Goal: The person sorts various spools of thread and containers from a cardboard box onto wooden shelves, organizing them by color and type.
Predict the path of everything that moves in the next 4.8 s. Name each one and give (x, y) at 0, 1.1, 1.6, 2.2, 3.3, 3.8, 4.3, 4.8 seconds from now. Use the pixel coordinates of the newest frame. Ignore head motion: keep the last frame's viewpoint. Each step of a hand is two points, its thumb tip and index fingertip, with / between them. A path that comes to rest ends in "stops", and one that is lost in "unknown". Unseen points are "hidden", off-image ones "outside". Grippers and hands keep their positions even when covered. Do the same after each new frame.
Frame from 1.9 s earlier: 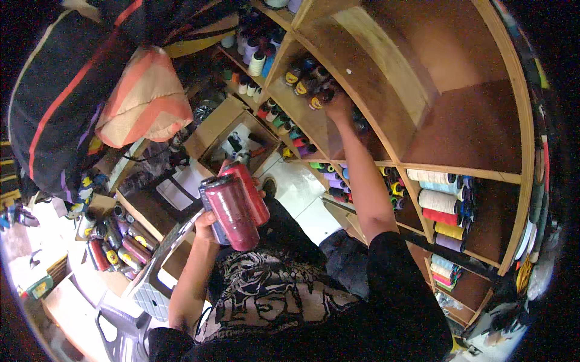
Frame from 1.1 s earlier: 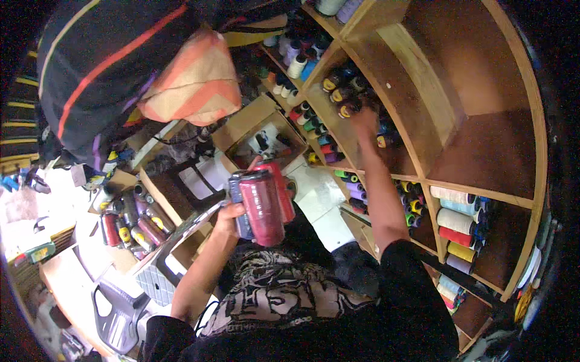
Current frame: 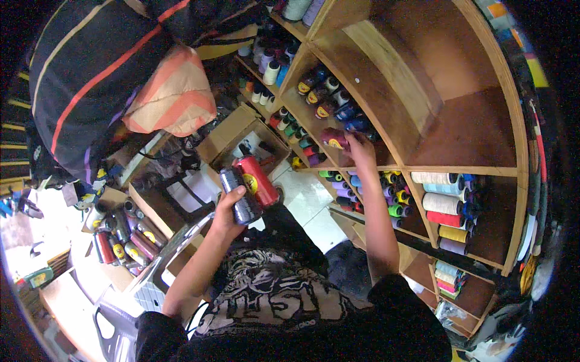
maroon thread spool: (336, 139) (338, 122) stops
red thread spool with yellow label: (256, 181) (261, 187) (319, 177) (345, 132) stops
navy thread spool: (239, 195) (241, 201) (265, 211) (260, 207) (346, 155) (354, 146) (350, 145) (354, 146)
left hand: (241, 189)/(244, 176) (246, 198)/(251, 183) (276, 224)/(278, 184) (274, 224)/(270, 183) (287, 220)/(278, 173) (272, 214)/(255, 171) (257, 219)/(243, 183) (185, 229)/(186, 221)
right hand: (346, 138)/(349, 136) (297, 160)/(294, 160) (322, 177)/(326, 160) (342, 131)/(355, 118) (344, 159)/(353, 151) (359, 137)/(365, 133) (356, 135)/(360, 131) (332, 148)/(339, 142)

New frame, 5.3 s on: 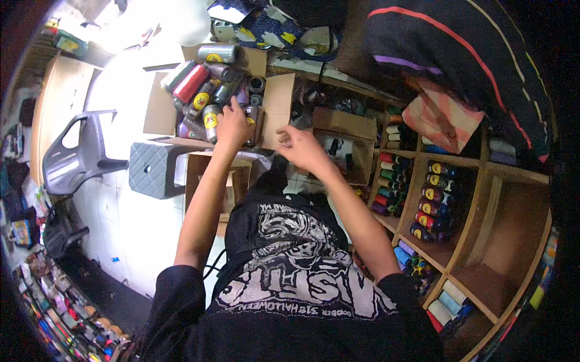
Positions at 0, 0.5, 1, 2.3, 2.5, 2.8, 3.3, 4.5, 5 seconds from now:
dark brown thread spool: (253, 125) (253, 130) (328, 129) (433, 164) stops
maroon thread spool: (238, 132) (238, 139) (294, 138) (387, 187) (391, 180) (404, 196) (427, 188) (429, 179) (429, 179)
left hand: (249, 123)/(233, 100) (252, 122)/(254, 103) (317, 115)/(310, 110) (397, 184)/(393, 174) (399, 199)/(396, 165) (395, 215)/(402, 186) (384, 208)/(402, 176) (277, 121)/(276, 114) (208, 91)/(181, 69)
right hand: (276, 146)/(281, 135) (245, 141)/(263, 130) (330, 149)/(339, 135) (432, 158)/(445, 160) (416, 165)/(411, 167) (418, 201)/(422, 187) (427, 188)/(437, 183) (305, 133)/(305, 124) (219, 83)/(225, 57)

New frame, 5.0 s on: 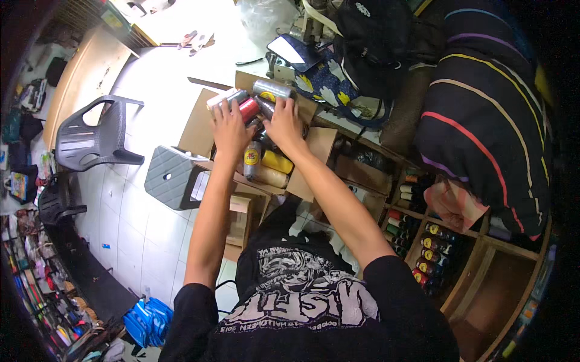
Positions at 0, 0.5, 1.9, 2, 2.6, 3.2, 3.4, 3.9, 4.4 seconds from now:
red thread spool with blue label: (246, 110) (251, 109) (209, 134) (212, 135) (221, 132) (247, 146) (289, 163) (355, 221) (374, 253)
dark grey thread spool: hidden hidden (222, 124) (224, 125) (232, 122) (262, 132) hidden hidden hidden
silver thread spool: (272, 91) (272, 91) (276, 100) (275, 100) (273, 99) (285, 147) (315, 176) (376, 237) (390, 273)
grey-brown thread spool: (266, 108) (266, 108) (266, 108) (266, 108) (254, 109) (292, 116) (324, 153) (421, 265) (418, 277)
left hand: (253, 128)/(233, 99) (252, 128)/(236, 91) (207, 125)/(216, 120) (209, 127)/(219, 122) (216, 124)/(229, 117) (241, 142)/(254, 129) (286, 158)/(298, 147) (355, 214)/(374, 217) (380, 251)/(387, 254)
right hand: (266, 123)/(278, 99) (267, 123)/(279, 80) (264, 126)/(285, 91) (264, 127)/(285, 91) (264, 130)/(268, 102) (298, 141)/(296, 125) (324, 174)/(324, 153) (398, 276)/(400, 255) (411, 277)/(419, 278)

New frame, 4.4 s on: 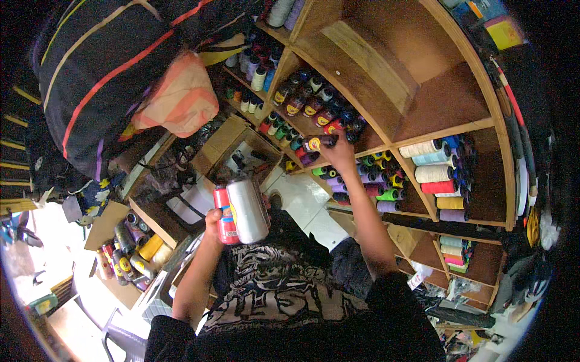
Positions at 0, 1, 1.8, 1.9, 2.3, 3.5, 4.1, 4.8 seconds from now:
red thread spool with blue label: (226, 215) (220, 224) (215, 228) (217, 226) (221, 224) (239, 214) (235, 216) (248, 206)
dark grey thread spool: hidden hidden hidden hidden hidden (255, 201) (250, 204) (279, 188)
silver thread spool: (248, 211) (240, 214) (235, 217) (236, 215) (241, 213) (318, 133) (317, 128) (316, 127)
grey-brown thread spool: (320, 142) (306, 118) stops
left hand: (218, 214)/(249, 190) (214, 226)/(240, 195) (209, 230)/(232, 199) (211, 229)/(236, 197) (213, 225)/(238, 198) (232, 214)/(242, 204) (230, 216)/(237, 204) (260, 205)/(257, 185)
right hand: (323, 146)/(332, 134) (295, 108)/(299, 91) (290, 101)/(302, 91) (295, 109)/(305, 97) (300, 118)/(309, 107) (318, 136)/(326, 121) (316, 133)/(325, 126) (301, 185)/(281, 166)

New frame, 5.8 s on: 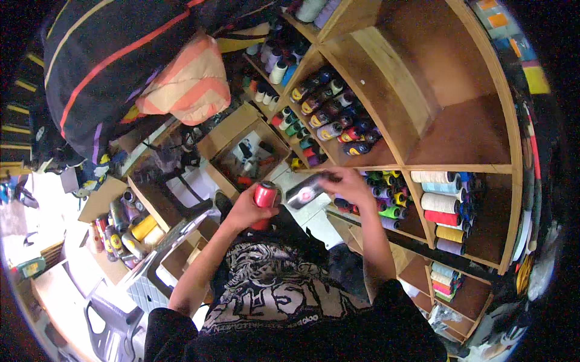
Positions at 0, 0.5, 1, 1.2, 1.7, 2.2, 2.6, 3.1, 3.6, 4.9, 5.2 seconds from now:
red thread spool with blue label: (264, 204) (257, 206) (251, 208) (263, 206) (284, 194) (338, 172) (348, 157) (344, 155) hidden (349, 157) (349, 157)
dark grey thread spool: (306, 190) (345, 144) stops
silver thread spool: (134, 246) (134, 246) (134, 246) (134, 246) (134, 246) (134, 246) (134, 246) (134, 246) (134, 246) (155, 220) (160, 215)
right hand: (320, 186)/(322, 175) (339, 147)/(353, 138) (342, 144)/(354, 139) (305, 164)/(307, 158) (301, 200)/(296, 173) (338, 175)/(346, 163) (352, 156)/(357, 156) (351, 152)/(354, 152) (309, 164)/(310, 159) (155, 206)/(162, 214) (170, 202)/(169, 213)

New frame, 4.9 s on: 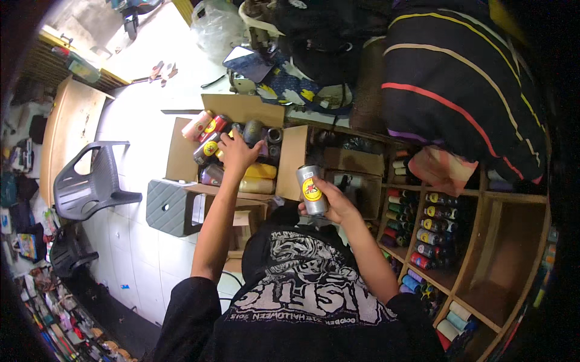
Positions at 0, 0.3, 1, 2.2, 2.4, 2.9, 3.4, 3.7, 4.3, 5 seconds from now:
silver thread spool: (313, 190) (338, 198) (450, 257) (509, 206) (509, 206) (529, 227) stops
dark grey thread spool: (251, 134) (253, 134) (289, 144) (469, 243) (468, 241) (471, 238) (491, 236) (504, 225) (509, 228) (520, 234)
dark brown thread spool: (234, 135) (235, 134) (260, 171) (432, 261) (429, 259) (429, 260) (429, 229) (422, 226) (436, 225) (489, 240)
left hand: (258, 144)/(236, 132) (256, 149)/(235, 135) (268, 152)/(261, 140) (450, 245)/(441, 239) (448, 241)/(438, 235) (447, 254)/(441, 227) (431, 232)/(440, 221) (424, 228)/(433, 216) (438, 230)/(446, 208) (473, 221)/(475, 195)
right hand: (316, 178)/(305, 185) (341, 192)/(322, 194) (442, 262)/(450, 247) (506, 201)/(509, 204) (504, 201)/(507, 205) (475, 236)/(471, 228) (485, 240)/(488, 239) (500, 220)/(509, 229) (502, 227)/(509, 233) (483, 243)/(482, 240)

